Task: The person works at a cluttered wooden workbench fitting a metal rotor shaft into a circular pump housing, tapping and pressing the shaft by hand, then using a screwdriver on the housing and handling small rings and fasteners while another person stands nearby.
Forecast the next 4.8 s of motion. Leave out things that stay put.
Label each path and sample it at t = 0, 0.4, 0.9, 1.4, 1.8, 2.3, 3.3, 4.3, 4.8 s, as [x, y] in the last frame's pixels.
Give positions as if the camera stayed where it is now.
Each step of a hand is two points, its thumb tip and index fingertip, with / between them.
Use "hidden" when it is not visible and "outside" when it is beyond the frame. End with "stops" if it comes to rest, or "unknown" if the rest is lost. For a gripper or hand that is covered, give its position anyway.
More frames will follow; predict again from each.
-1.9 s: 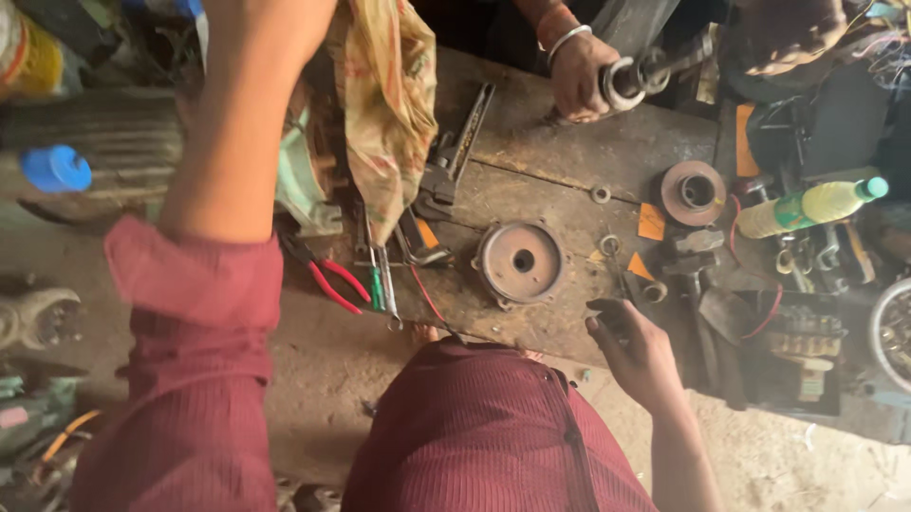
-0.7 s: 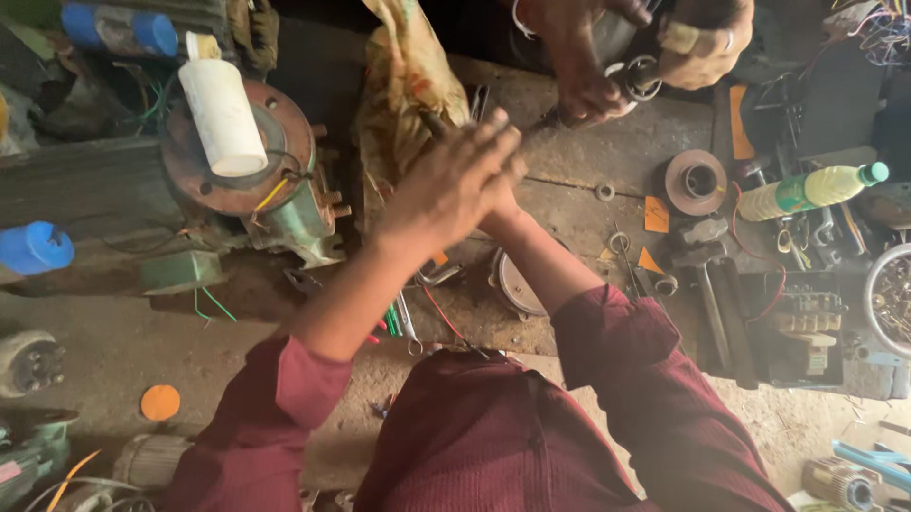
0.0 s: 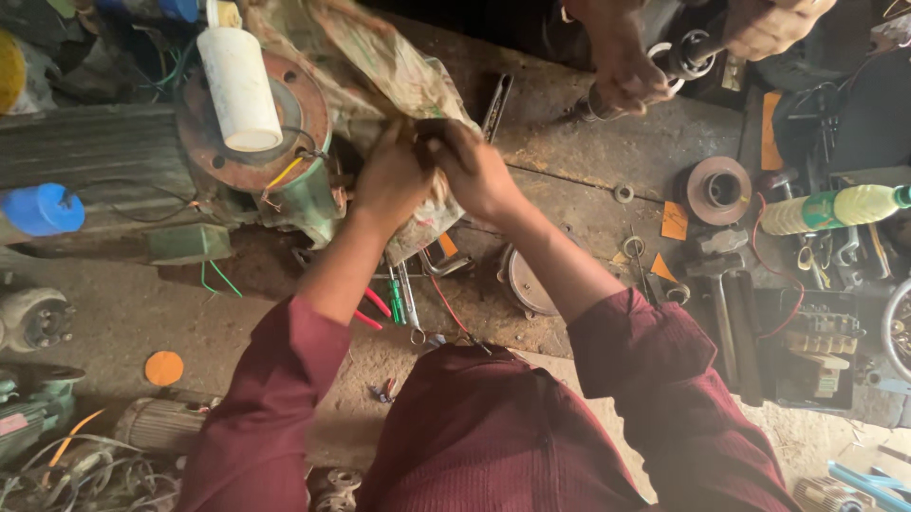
yellowish printed plastic bag of seals: [391, 100] [413, 145] [442, 140] [468, 172] [468, 172] [468, 172] [468, 172] [468, 172] [466, 183]
round rusty pump housing plate: [530, 284] [530, 284] [530, 284] [530, 284] [530, 284] [530, 284] [552, 262] [563, 269] [563, 269]
small dark seal ring: hidden hidden hidden [456, 222] [542, 313] [532, 340] [546, 276] [548, 273] [506, 274]
left hand: [427, 173]/[431, 152] [401, 235]/[396, 220] [404, 104]/[401, 103] [459, 225]/[457, 206] [530, 303]/[531, 287] [535, 343]/[535, 339] [518, 280]/[532, 270] [482, 258]/[485, 246] [450, 148]/[444, 144]
right hand: [437, 145]/[432, 132] [472, 207]/[490, 200] [482, 184]/[488, 168] [545, 286]/[544, 267] [562, 323]/[574, 302] [541, 354]/[544, 340] [548, 292]/[543, 278] [547, 286]/[548, 278] [492, 277]/[493, 246]

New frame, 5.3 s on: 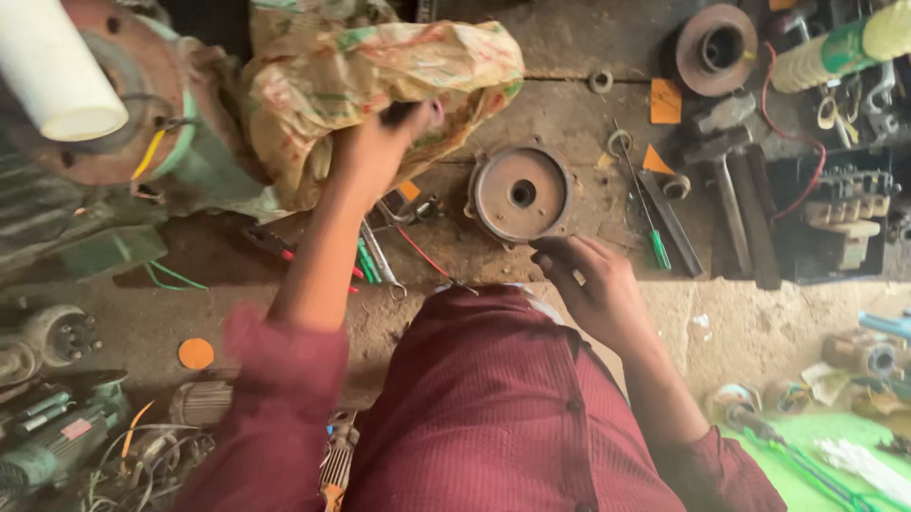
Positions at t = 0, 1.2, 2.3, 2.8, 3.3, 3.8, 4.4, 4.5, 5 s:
yellowish printed plastic bag of seals: [377, 92] [382, 114] stops
small maroon seal ring: [433, 112] [525, 189] [524, 195] [522, 196] [519, 192] [514, 185] [498, 184] [499, 186] [513, 184]
left hand: [424, 114]/[416, 95] [500, 208]/[516, 188] [497, 222]/[516, 195] [501, 227]/[512, 200] [527, 212]/[515, 198] [521, 189]/[502, 167] [504, 185]/[486, 132] [504, 187]/[487, 134] [533, 208]/[508, 176]
right hand: [539, 262]/[536, 243] [525, 216]/[524, 198] [537, 241]/[534, 211] [606, 249]/[606, 233] [605, 263]/[601, 253] [622, 261]/[619, 251] [631, 261]/[627, 253] [632, 264]/[628, 255] [642, 263]/[638, 254]

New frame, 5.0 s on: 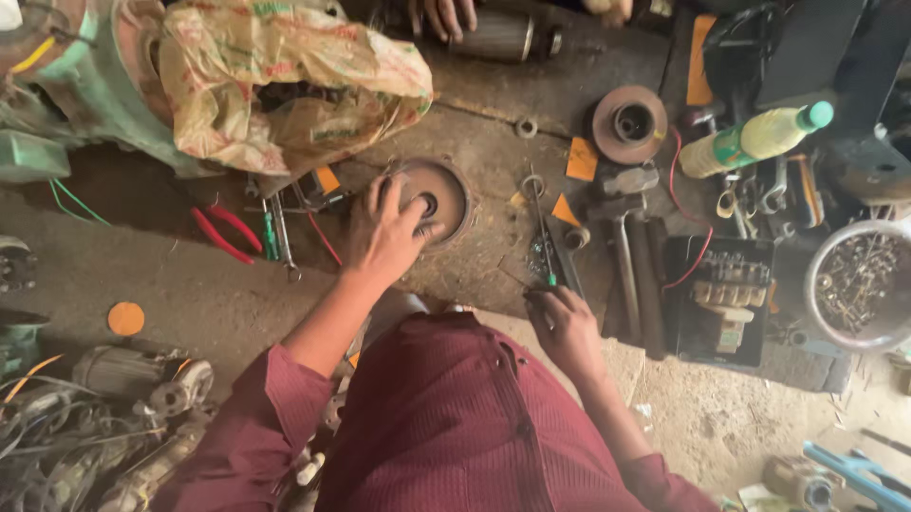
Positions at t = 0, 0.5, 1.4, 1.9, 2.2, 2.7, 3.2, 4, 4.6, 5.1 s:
round rusty pump housing plate: [431, 203] [434, 209] [433, 251] [419, 251] [418, 252] [426, 260] [417, 258] stops
long green-handled screwdriver: [544, 239] [544, 239] [544, 239] [544, 239] [544, 239] [550, 256] [483, 330] [479, 321] [431, 311] [434, 319]
thin metal ring: [534, 186] [534, 186] [534, 186] [534, 186] [534, 186] [534, 186] [511, 220] [471, 278] [425, 275] [439, 232]
small maroon seal ring: [427, 205] [431, 221] [437, 250] [422, 256] stops
left hand: [441, 231]/[422, 195] [436, 259]/[430, 211] [421, 270]/[430, 244] [401, 283]/[419, 257] [402, 282]/[419, 253] [411, 282]/[419, 257] [404, 254]/[413, 240] [421, 238]/[429, 211] [404, 267]/[422, 257] [413, 235]/[424, 195]
right hand: [530, 305]/[528, 296] [506, 302]/[504, 292] [446, 298]/[450, 285] [419, 292]/[421, 265] [421, 287]/[427, 265] [554, 296]/[564, 279] [499, 363]/[500, 329] [506, 391]/[501, 343] [464, 371]/[454, 326] [467, 372]/[462, 334]

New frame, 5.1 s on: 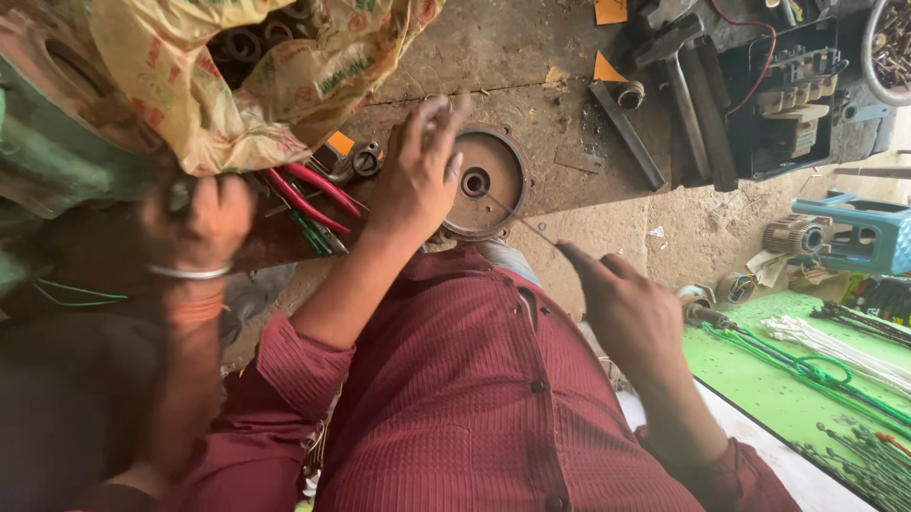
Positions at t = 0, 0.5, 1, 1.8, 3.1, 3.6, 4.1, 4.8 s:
long green-handled screwdriver: [547, 238] [536, 235] [538, 238] [532, 233] [532, 236] [538, 224] [511, 195] [500, 192]
thin metal ring: [473, 142] [468, 88] stops
small maroon seal ring: [475, 182] [477, 183] [438, 130] [452, 113] [430, 98] [425, 93] [420, 87] [420, 87]
left hand: [463, 157]/[461, 106] [465, 185]/[469, 161] [450, 142]/[442, 130] [450, 110]/[436, 108] [449, 105]/[424, 90] [437, 119]/[427, 80] [466, 180]/[466, 162] [465, 179]/[463, 155]
right hand: [588, 273]/[565, 239] [571, 280]/[549, 242] [578, 280]/[553, 243] [551, 289]/[530, 237] [569, 281]/[547, 241] [594, 277]/[553, 225] [564, 226]/[569, 226] [555, 235]/[553, 229]

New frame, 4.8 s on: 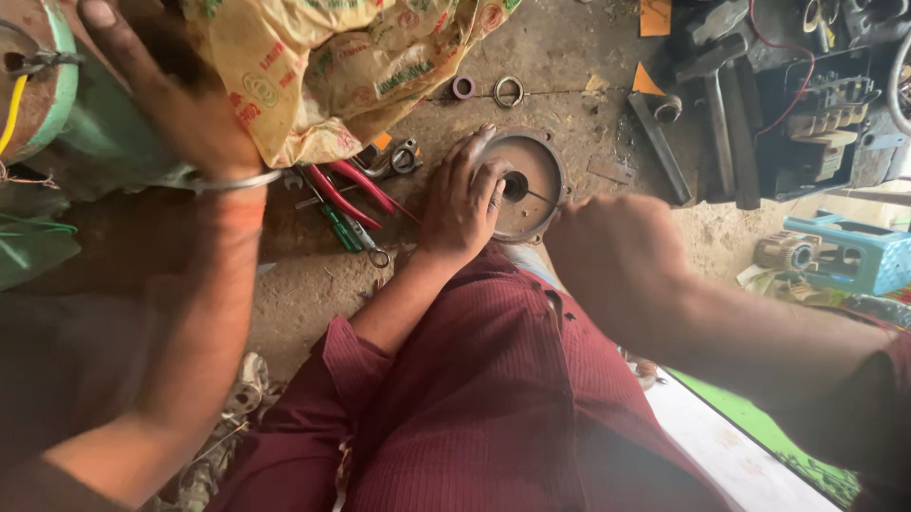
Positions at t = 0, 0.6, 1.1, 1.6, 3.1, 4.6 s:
long green-handled screwdriver: [549, 202] [592, 213] [592, 213] [568, 209] [623, 136] [584, 146]
left hand: [501, 184]/[502, 160] [503, 190]/[515, 177] [497, 181]/[500, 167] [504, 181]/[493, 158] [521, 161]/[508, 150] [448, 215]/[434, 211]
right hand: [598, 247]/[594, 240] [649, 245]/[610, 217] [634, 239]/[606, 215] [599, 234]/[582, 210] [626, 182]/[615, 149] [606, 195]/[609, 157]

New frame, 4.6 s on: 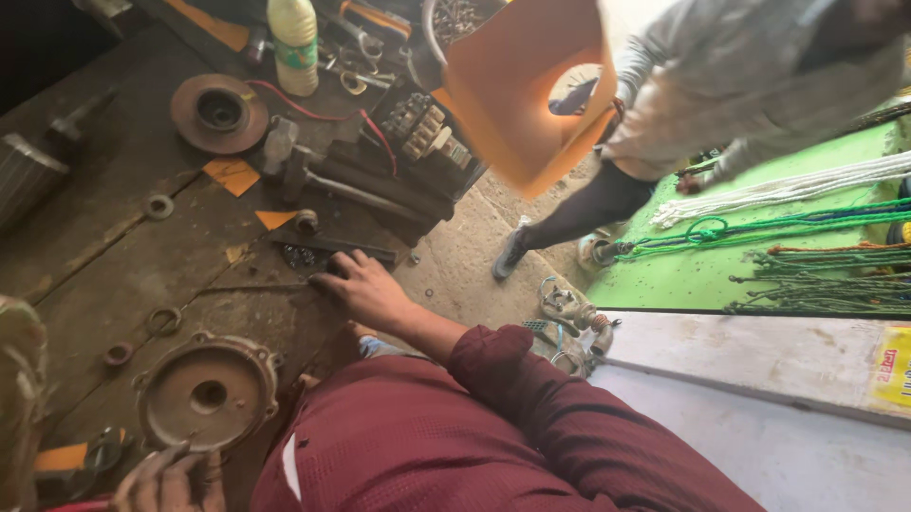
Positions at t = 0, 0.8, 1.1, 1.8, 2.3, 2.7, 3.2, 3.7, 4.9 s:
round rusty pump housing plate: [208, 395] [208, 395] [217, 379] [219, 359] [207, 381] [202, 376] [202, 374] [197, 378] [191, 390]
long green-handled screwdriver: [285, 286] [303, 281] [303, 281] [303, 281] [284, 276] [268, 378] [283, 363] [297, 325] [289, 329]
left hand: [212, 441]/[195, 451] [191, 436]/[149, 433] [176, 402]/[150, 407] [187, 374]/[183, 374] [149, 409]/[142, 404] [147, 404]/[141, 397] [147, 405]/[142, 399] [143, 402]/[129, 396] outside/[28, 498]
right hand: [341, 299]/[312, 276] [330, 337]/[322, 307] [340, 362]/[331, 340] [333, 358]/[324, 343] [349, 285]/[331, 269] [332, 359]/[300, 358] [336, 352]/[308, 345] [338, 319]/[315, 311] [315, 323]/[303, 307]

